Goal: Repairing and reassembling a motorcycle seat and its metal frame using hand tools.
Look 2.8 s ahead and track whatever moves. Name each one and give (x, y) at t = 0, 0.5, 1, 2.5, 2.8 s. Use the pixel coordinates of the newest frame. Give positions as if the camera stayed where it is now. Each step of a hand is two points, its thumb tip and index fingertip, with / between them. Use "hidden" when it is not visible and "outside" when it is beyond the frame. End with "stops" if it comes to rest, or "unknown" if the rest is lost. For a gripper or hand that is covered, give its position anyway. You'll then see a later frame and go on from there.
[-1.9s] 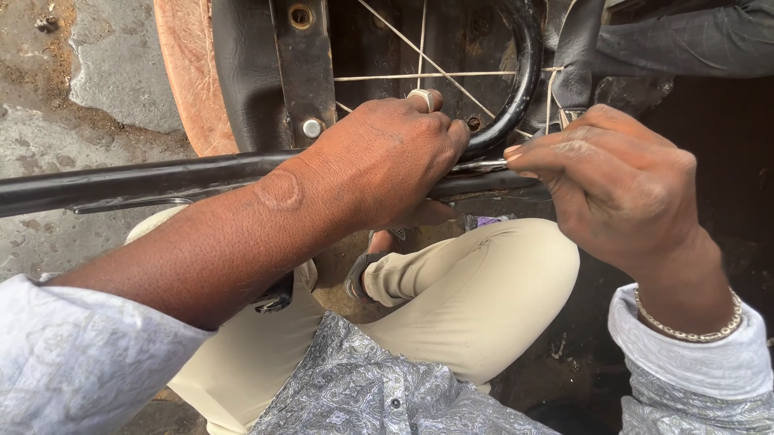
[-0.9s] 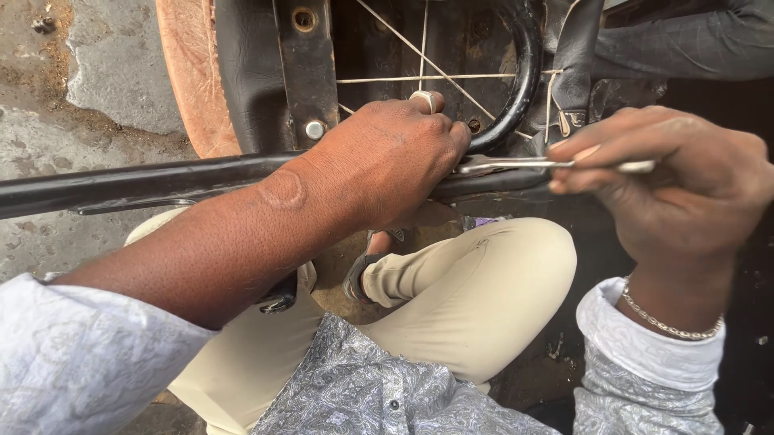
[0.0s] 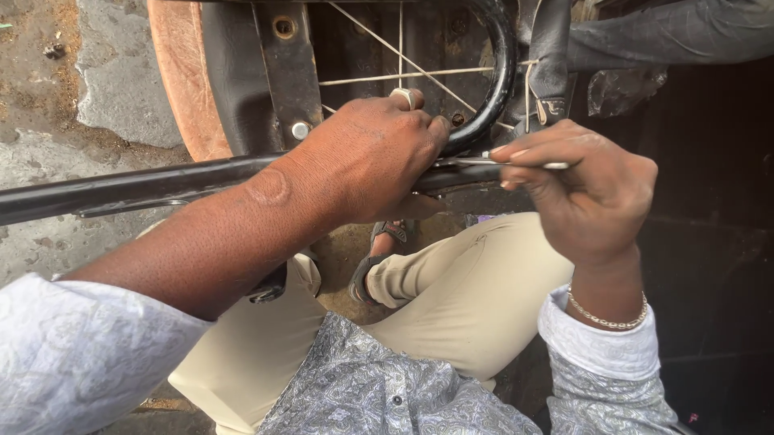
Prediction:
small open-end spanner: (502, 163) (521, 154) (475, 184) (498, 142) (558, 136)
right hand: (503, 167)/(519, 157) (544, 150)/(564, 134) (464, 186)/(482, 171) (520, 128)/(526, 122) (596, 123)/(603, 118)

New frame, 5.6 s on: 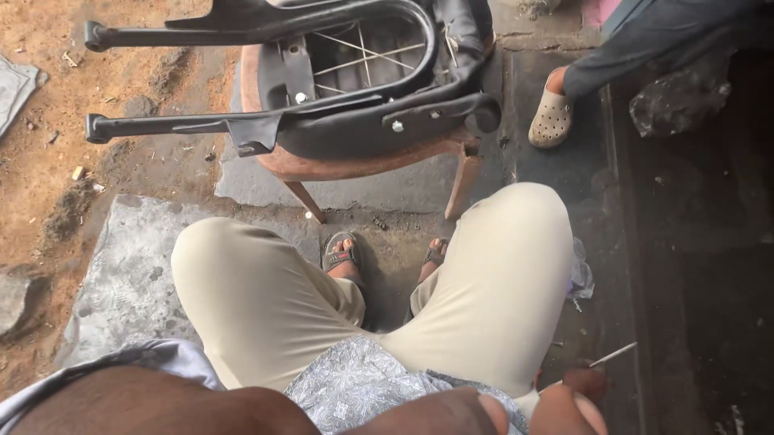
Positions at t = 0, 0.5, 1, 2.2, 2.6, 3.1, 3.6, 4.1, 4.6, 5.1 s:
black motorcycle seat with metal frame: (339, 70) (339, 70) (331, 89) (351, 123) (342, 115) (341, 111) (344, 102) (363, 126) (359, 124) (357, 123)
long flat-tipped metal rod: (593, 365) (660, 269) hidden (515, 100) (538, 82) (563, 75) (565, 85) (531, 104) (510, 102) (510, 105)
right hand: (577, 280)/(583, 280) (638, 268)/(644, 262) unknown

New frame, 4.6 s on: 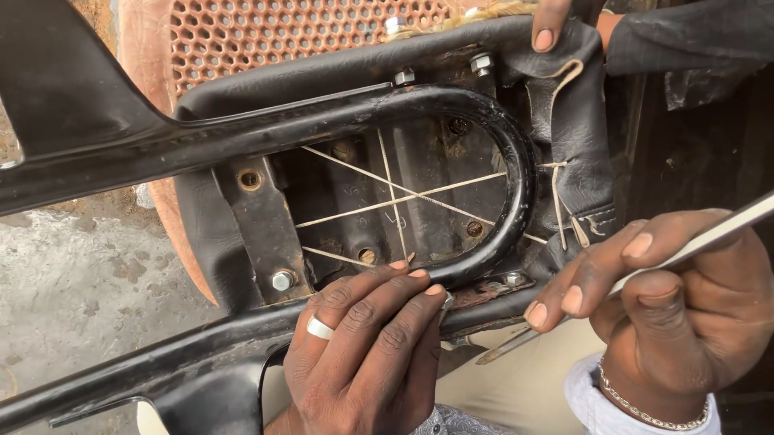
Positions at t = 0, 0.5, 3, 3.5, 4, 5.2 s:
black motorcycle seat with metal frame: (346, 213) (347, 212) hidden (271, 205) (219, 259) (217, 202)
long flat-tipped metal rod: (641, 278) (638, 280) (537, 343) hidden hidden hidden
offset ring spanner: hidden hidden (562, 357) outside (397, 393) (396, 335)
right hand: (657, 271)/(637, 246) (647, 281)/(625, 247) (545, 357)/(553, 363) outside (379, 385)/(365, 381) (390, 315)/(377, 286)

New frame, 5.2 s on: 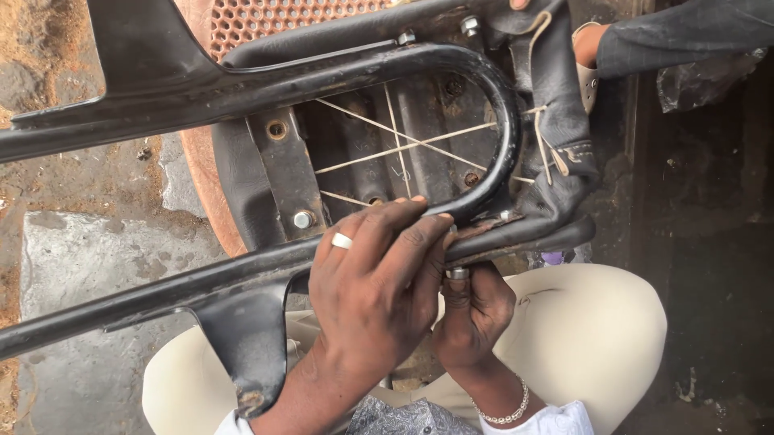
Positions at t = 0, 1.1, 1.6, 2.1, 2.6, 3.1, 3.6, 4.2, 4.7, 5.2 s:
black motorcycle seat with metal frame: (360, 161) (380, 170) (374, 167) (377, 173) (379, 184) (372, 191) (367, 192) (355, 195) (360, 166) (367, 164)
offset ring spanner: (462, 284) (474, 287) (468, 284) (470, 292) (470, 293) (476, 298) (477, 299) (475, 314) (470, 296) (474, 306)
left hand: (444, 235)/(439, 212) (455, 275)/(475, 237) (453, 279)/(469, 237) (453, 279)/(474, 233) (441, 300)/(474, 242) (435, 313)/(469, 244) (428, 306)/(471, 245) (443, 298)/(462, 244) (463, 232)/(460, 229) (455, 255)/(448, 254)
right hand: (460, 266)/(443, 247) (472, 279)/(448, 254) (468, 276)/(446, 253) (467, 285)/(449, 247) (468, 286)/(446, 262) (468, 292)/(447, 266) (468, 290)/(443, 265) (457, 285)/(451, 265) (455, 278)/(449, 267) (462, 280)/(463, 273)

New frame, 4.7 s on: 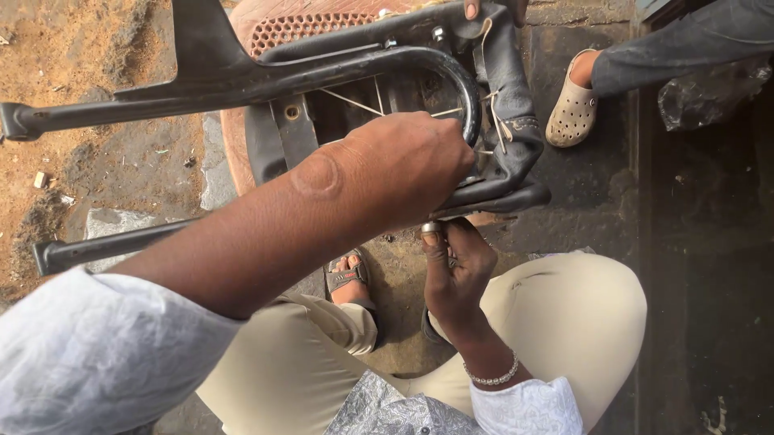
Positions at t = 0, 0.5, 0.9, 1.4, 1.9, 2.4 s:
black motorcycle seat with metal frame: (348, 130) (352, 173) (346, 196) (349, 202) (354, 195) (358, 165)
offset ring spanner: (443, 245) (447, 255) (450, 262) (455, 266) (524, 235) (534, 221)
left hand: (432, 184)/(430, 183) (426, 200)/(421, 201) (416, 220)/(418, 203) (418, 216)/(429, 192) (426, 202)/(426, 174) (417, 212)/(432, 177)
right hand: (429, 228)/(424, 225) (434, 230)/(436, 229) (443, 245)/(442, 233) (451, 253)/(454, 240) (448, 242)/(455, 235) (445, 232)/(447, 223)

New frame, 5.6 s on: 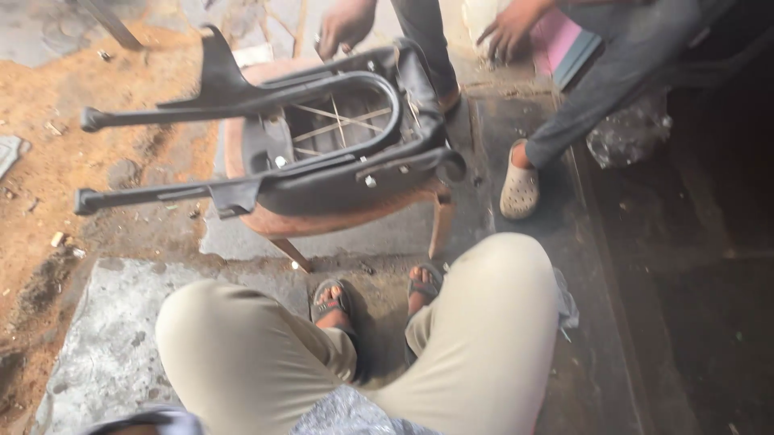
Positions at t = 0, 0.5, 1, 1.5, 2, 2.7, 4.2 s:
black motorcycle seat with metal frame: (317, 133) (332, 202) (357, 243) (351, 252) (339, 247) (346, 240) (342, 231)
long flat-tipped metal rod: hidden (701, 229) (490, 195) (501, 205) (505, 196) (515, 177) (454, 150)
right hand: (569, 351)/(568, 351) (710, 246)/(699, 249) (421, 227)/(424, 227) (414, 237)/(416, 232) (427, 220)/(431, 219) (442, 209)/(443, 204) (427, 190)/(421, 191)

